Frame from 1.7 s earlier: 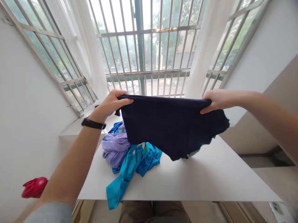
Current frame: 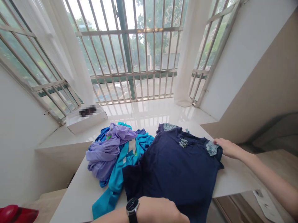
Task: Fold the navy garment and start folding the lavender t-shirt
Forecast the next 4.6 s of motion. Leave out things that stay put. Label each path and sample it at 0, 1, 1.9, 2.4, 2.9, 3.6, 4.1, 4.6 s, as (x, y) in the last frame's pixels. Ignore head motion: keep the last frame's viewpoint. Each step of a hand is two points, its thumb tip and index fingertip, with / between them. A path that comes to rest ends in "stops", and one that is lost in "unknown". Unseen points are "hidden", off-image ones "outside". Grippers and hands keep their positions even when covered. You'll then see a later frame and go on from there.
navy t-shirt with patterned shoulders: (176, 173) (171, 163) (173, 169) (175, 174) (182, 173) (182, 158) (175, 156) (175, 156)
left hand: outside (157, 133)/(147, 126) (138, 178)/(136, 175) (146, 188)/(141, 194) (151, 168)/(144, 175) (156, 131)/(153, 132) (141, 130)/(142, 126) (151, 155)/(149, 149)
right hand: (225, 146)/(216, 144) (182, 132)/(186, 128) (198, 164)/(200, 164) (210, 176)/(213, 184) (227, 174)/(223, 173) (208, 152)/(210, 150) (204, 156)/(206, 151) (207, 164)/(205, 159)

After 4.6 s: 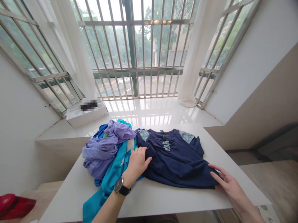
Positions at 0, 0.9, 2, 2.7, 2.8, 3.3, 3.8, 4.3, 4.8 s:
navy t-shirt with patterned shoulders: (175, 160) (175, 162) (175, 162) (178, 172) (178, 172) (176, 172) stops
left hand: (149, 157)/(148, 150) (145, 175)/(144, 175) (153, 181)/(153, 175) (145, 183)/(146, 175) (146, 177)/(148, 172) (146, 137)/(141, 134) (139, 137)/(136, 135) (136, 145)/(137, 137) (150, 133)/(144, 131)
right hand: (210, 172)/(208, 165) (207, 182)/(208, 179) (211, 180)/(211, 175) (227, 198)/(227, 197) (229, 193)/(229, 193) (200, 164)/(199, 165) (201, 165)/(200, 166) (206, 166)/(208, 166) (201, 142)/(206, 148)

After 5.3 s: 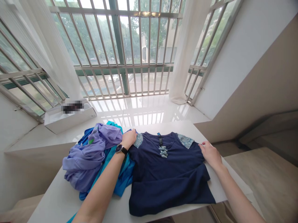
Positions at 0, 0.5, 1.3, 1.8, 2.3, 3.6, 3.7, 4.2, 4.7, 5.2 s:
navy t-shirt with patterned shoulders: (168, 173) (168, 173) (167, 172) (169, 172) (174, 169) (166, 158) stops
left hand: (137, 134)/(135, 134) (138, 133)/(137, 133) (137, 220)/(143, 193) (129, 199)/(140, 191) (133, 141)/(135, 142) (137, 130)/(136, 132) (137, 130)/(136, 131) (138, 136)/(142, 132) (137, 135)/(140, 132) (136, 171)/(137, 167)
right hand: (201, 145)/(203, 144) (182, 136)/(180, 136) (202, 172)/(203, 170) (215, 173)/(213, 171) (216, 146)/(213, 144) (184, 133)/(187, 135) (184, 135)/(187, 136) (185, 136)/(186, 134) (184, 135)/(186, 134) (197, 167)/(197, 159)

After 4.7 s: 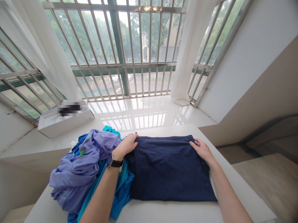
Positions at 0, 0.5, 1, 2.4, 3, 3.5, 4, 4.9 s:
navy t-shirt with patterned shoulders: (169, 168) (170, 172) (170, 174) (170, 174) (172, 175) (174, 180) outside (174, 173)
left hand: (136, 143)/(140, 138) (133, 190)/(135, 183) (135, 194)/(139, 183) (126, 200)/(136, 196) (126, 192)/(134, 188) (119, 189)/(126, 186) (111, 178)/(118, 170) (138, 139)/(139, 140)
right hand: (189, 142)/(191, 141) (206, 184)/(204, 172) (215, 193)/(212, 187) (221, 205)/(216, 192) (224, 200)/(218, 189) (240, 204)/(232, 192) outside (203, 138)/(203, 137)

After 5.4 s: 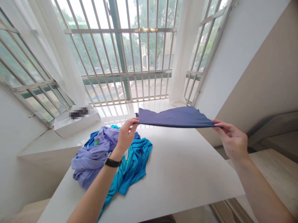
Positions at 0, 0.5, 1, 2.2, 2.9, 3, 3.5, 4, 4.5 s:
navy t-shirt with patterned shoulders: (175, 118) (176, 166) (177, 172) (177, 172) (176, 168) stops
left hand: (138, 124)/(139, 123) (142, 185)/(146, 186) (146, 141)/(144, 140) (144, 137)/(143, 137) (142, 133)/(141, 136) (140, 134)/(139, 133) (143, 177)/(142, 178) (144, 177)/(142, 180) (144, 176)/(142, 181)
right hand: (215, 127)/(216, 126) (218, 195)/(218, 195) (200, 151)/(199, 150) (197, 141)/(198, 139) (193, 137)/(195, 140) (196, 138)/(196, 138) (210, 172)/(211, 172) (210, 177)/(215, 182) (207, 178)/(211, 184)

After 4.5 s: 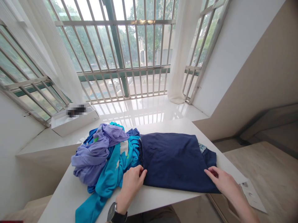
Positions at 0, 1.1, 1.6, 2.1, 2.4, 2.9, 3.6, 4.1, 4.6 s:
navy t-shirt with patterned shoulders: (174, 161) (174, 163) (174, 163) (175, 164) (176, 163) (176, 156) (176, 167) (171, 156) (172, 156)
left hand: (144, 170)/(142, 175) (142, 176)/(142, 181) (141, 176)/(140, 181) (137, 190)/(146, 183) (137, 188)/(146, 181) (139, 176)/(144, 176) (143, 131)/(144, 133) (143, 132)/(144, 132) (142, 134)/(145, 134)
right hand: (204, 170)/(208, 175) (209, 177)/(212, 179) (212, 183)/(217, 186) (218, 192)/(220, 186) (217, 196)/(214, 187) (224, 174)/(222, 169) (204, 128)/(202, 129) (188, 130)/(188, 129) (139, 196)/(145, 169)

